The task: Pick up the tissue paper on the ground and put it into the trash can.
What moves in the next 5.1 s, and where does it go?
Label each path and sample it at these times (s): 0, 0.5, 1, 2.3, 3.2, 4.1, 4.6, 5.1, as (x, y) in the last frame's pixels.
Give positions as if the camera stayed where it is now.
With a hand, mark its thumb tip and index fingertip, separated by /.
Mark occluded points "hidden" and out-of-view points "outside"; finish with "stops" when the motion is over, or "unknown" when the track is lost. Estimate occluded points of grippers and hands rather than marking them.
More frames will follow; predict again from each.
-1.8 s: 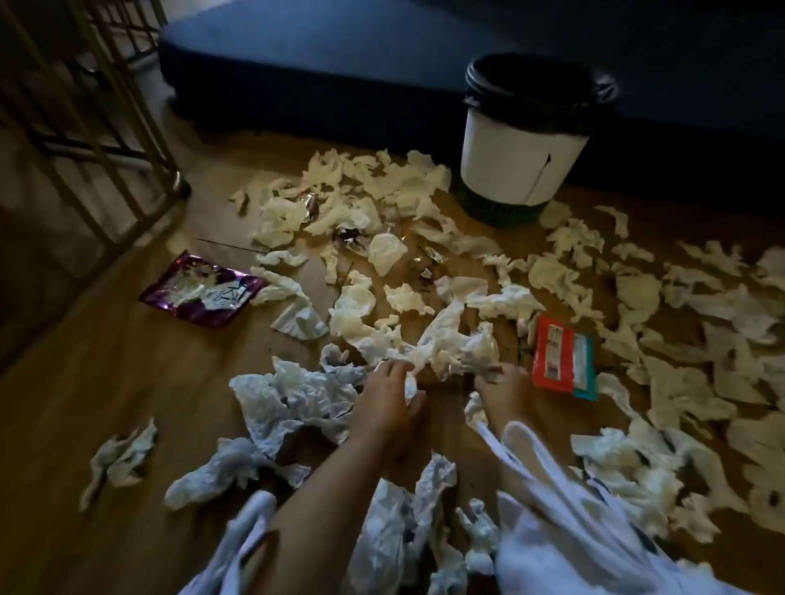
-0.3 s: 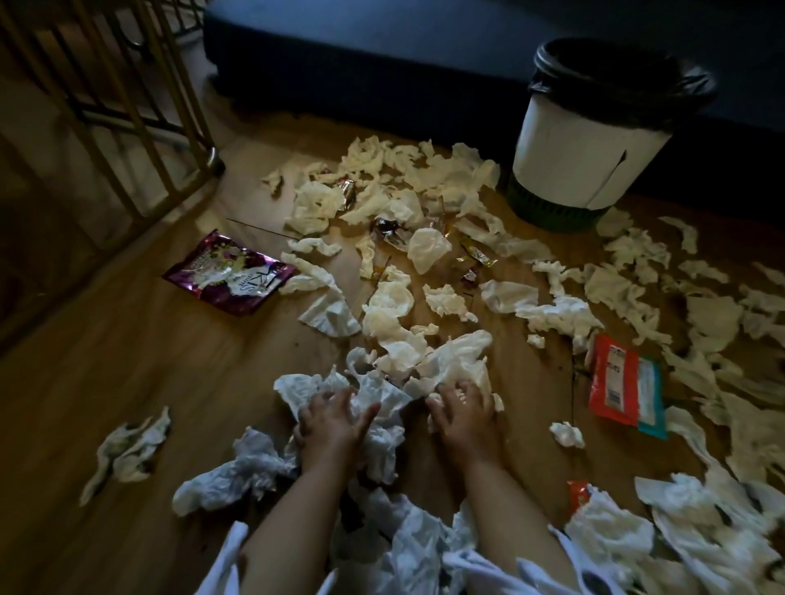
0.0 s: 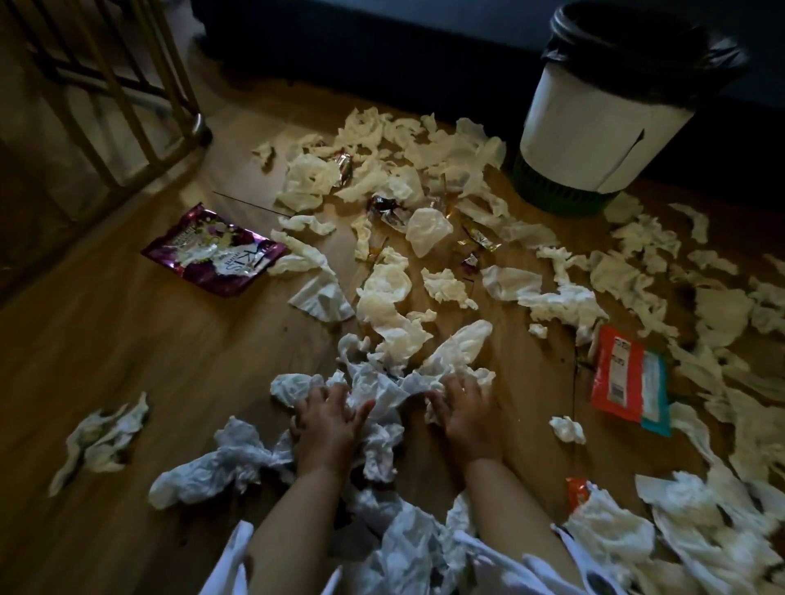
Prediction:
bunch of crumpled white tissues: (358, 407) (449, 357) hidden outside hidden hidden hidden hidden
small bunch of white tissues: (454, 361) (523, 363) hidden outside hidden hidden hidden hidden
bunch of crumpled white tissues: (402, 550) (402, 550) (402, 550) (402, 550) (402, 550) (402, 550) (402, 550) outside
left hand: (369, 395)/(351, 384) (418, 352)/(414, 377) unknown
right hand: (429, 379)/(435, 394) (569, 359)/(549, 371) unknown

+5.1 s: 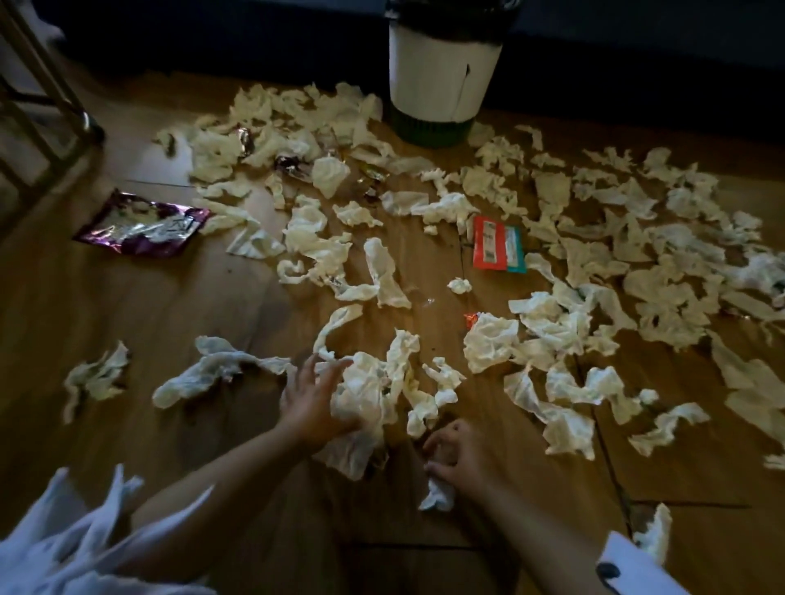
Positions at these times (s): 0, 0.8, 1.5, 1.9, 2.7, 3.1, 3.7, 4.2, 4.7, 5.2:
bunch of crumpled white tissues: (356, 402) (283, 386) (335, 430) (270, 443) (208, 498) (126, 390) (192, 386) (266, 392) (201, 178) outside
small bunch of twisted tissues: (430, 395) (419, 400) (378, 367) (363, 424) (306, 400) (308, 358) (309, 345) (349, 372) (424, 200) outside
left hand: (365, 415)/(351, 354) (279, 376)/(269, 363) (323, 424)/(321, 390) (258, 433)/(253, 401) (188, 502)/(181, 448) (101, 381)/(82, 380) (199, 366)/(173, 354) (252, 361)/(256, 365) (156, 99)/(180, 131) outside
right hand: (423, 466)/(421, 449) (410, 420)/(403, 394) (382, 379)/(366, 357) (363, 462)/(349, 410) (313, 441)/(298, 403) (305, 385)/(304, 353) (286, 368)/(292, 343) (334, 367)/(345, 372) (410, 134)/(412, 176) outside

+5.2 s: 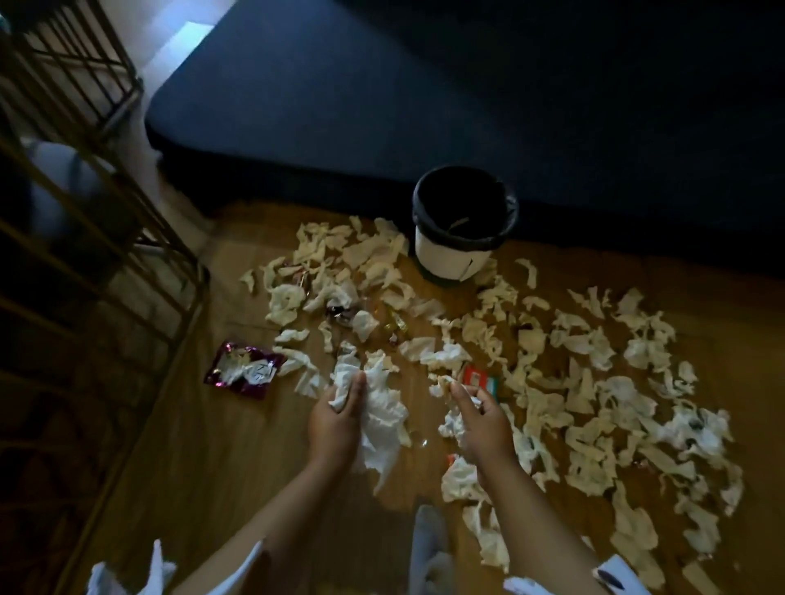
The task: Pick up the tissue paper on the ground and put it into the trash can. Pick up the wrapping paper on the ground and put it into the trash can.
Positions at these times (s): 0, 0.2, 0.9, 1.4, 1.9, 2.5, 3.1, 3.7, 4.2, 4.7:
bunch of crumpled white tissues: (377, 411) (402, 348) (426, 229) (453, 186) (463, 186) hidden hidden hidden hidden hidden
small bunch of twisted tissues: (454, 409) (480, 363) (470, 240) (483, 202) hidden hidden hidden hidden hidden hidden
bunch of crumpled white tissues: (488, 537) (488, 537) (488, 537) (488, 537) (488, 537) (488, 537) (488, 537) (488, 537) (493, 530) (493, 522)
left hand: (361, 376)/(368, 398) (388, 316)/(395, 324) (417, 200)/(419, 223) (452, 176)/(451, 190) (459, 164)/(453, 184) (454, 213)/(452, 222) (447, 400)/(442, 406) (460, 503)/(456, 494) (469, 499)/(481, 465) (460, 487)/(468, 473)
right hand: (456, 382)/(452, 390) (477, 332)/(472, 342) (476, 220)/(468, 230) (488, 189)/(478, 198) (498, 189)/(493, 199) (491, 228)/(484, 223) (497, 431)/(488, 420) (508, 545)/(505, 538) (487, 544)/(508, 508) (504, 536)/(509, 515)

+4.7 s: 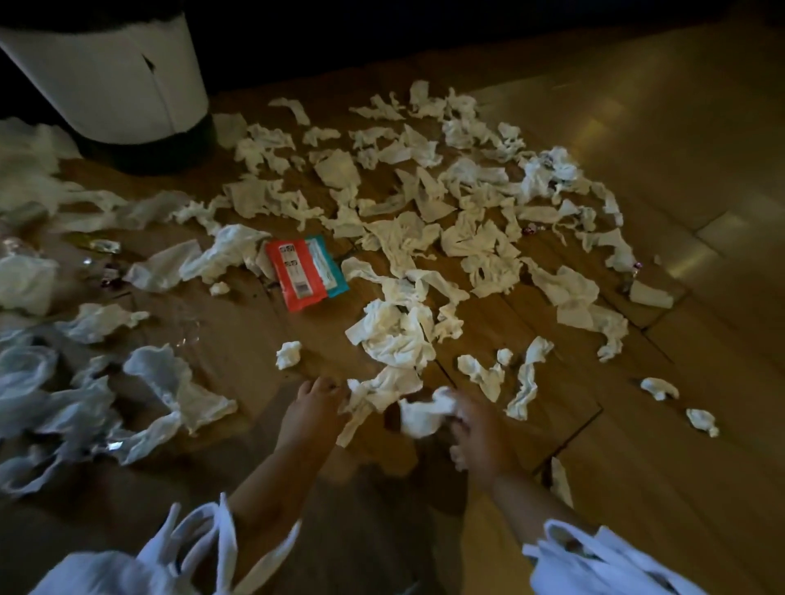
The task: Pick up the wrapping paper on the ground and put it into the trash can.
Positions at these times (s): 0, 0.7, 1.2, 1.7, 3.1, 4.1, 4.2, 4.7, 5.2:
bunch of crumpled white tissues: (372, 395) (382, 341) (395, 353) (312, 341) (198, 402) outside outside outside outside
bunch of crumpled white tissues: (428, 413) (465, 381) (469, 343) (386, 347) (350, 386) outside outside outside outside
left hand: (350, 405)/(352, 377) (358, 353)/(349, 326) (394, 362)/(398, 345) (313, 332)/(297, 303) (230, 405)/(215, 400) unknown
right hand: (451, 417)/(440, 385) (474, 394)/(470, 378) (480, 345)/(472, 345) (372, 337)/(390, 319) (336, 388)/(331, 374) outside outside outside outside

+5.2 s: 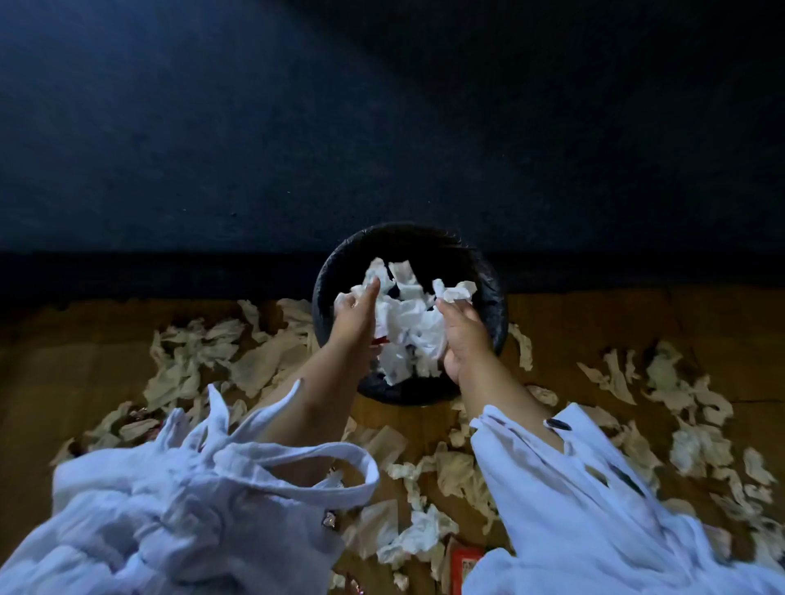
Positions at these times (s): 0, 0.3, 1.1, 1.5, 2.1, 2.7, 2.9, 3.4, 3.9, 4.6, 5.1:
small bunch of white tissues: outside outside outside outside outside outside outside outside outside (190, 594) (209, 559)
bunch of crumpled white tissues: outside outside outside outside outside outside outside (307, 580) outside (270, 570) (267, 520)
left hand: (378, 269)/(360, 291) (389, 301)/(381, 311) outside outside outside outside outside outside outside outside/(197, 591) (176, 570)/(187, 554)
right hand: (431, 299)/(446, 296) (448, 311)/(455, 307) outside outside outside/(275, 590) outside outside/(283, 583) (308, 590)/(307, 552) outside/(274, 589) (253, 576)/(260, 573) (246, 542)/(253, 525)

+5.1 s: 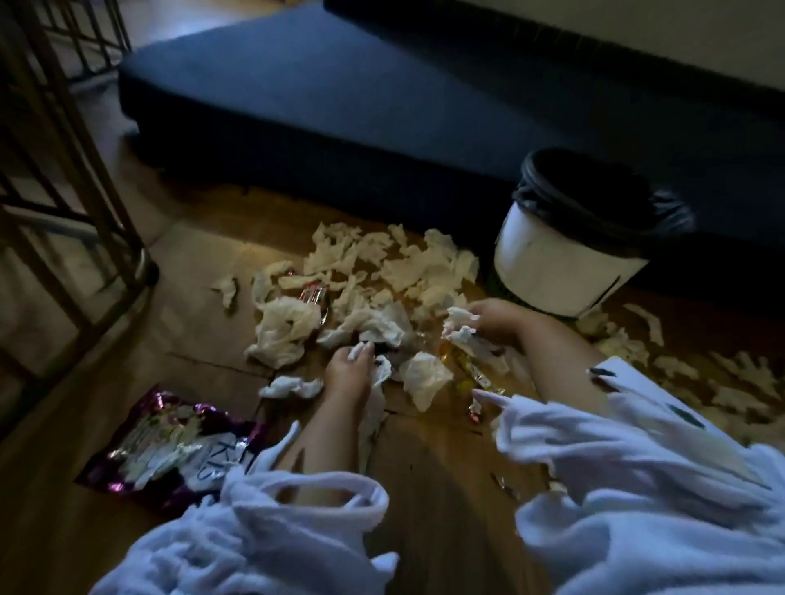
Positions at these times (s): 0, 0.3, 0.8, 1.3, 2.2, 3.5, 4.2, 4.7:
small bunch of white tissues: (370, 380) (443, 372) (591, 232) (610, 188) hidden hidden hidden hidden
bunch of crumpled white tissues: (464, 326) (543, 303) (696, 181) hidden hidden hidden hidden hidden
rounded white tissue wad: (424, 378) hidden hidden hidden hidden (444, 405) (537, 299) (611, 197)
thin white tissue piece: (519, 430) (519, 430) (519, 430) (519, 430) (519, 430) (532, 369) (675, 207) hidden
left hand: (370, 343)/(367, 350) (435, 327)/(424, 334) (592, 179)/(580, 205) (608, 131)/(580, 163) (552, 242)/(533, 230) (440, 412)/(441, 392) (534, 296)/(538, 289) (614, 186)/(592, 185)
right hand: (453, 326)/(450, 326) (534, 302)/(521, 302) (703, 143)/(683, 151) (653, 196)/(643, 190) (629, 225)/(622, 214) (530, 393)/(527, 384) (677, 211)/(682, 209) (662, 187)/(649, 189)

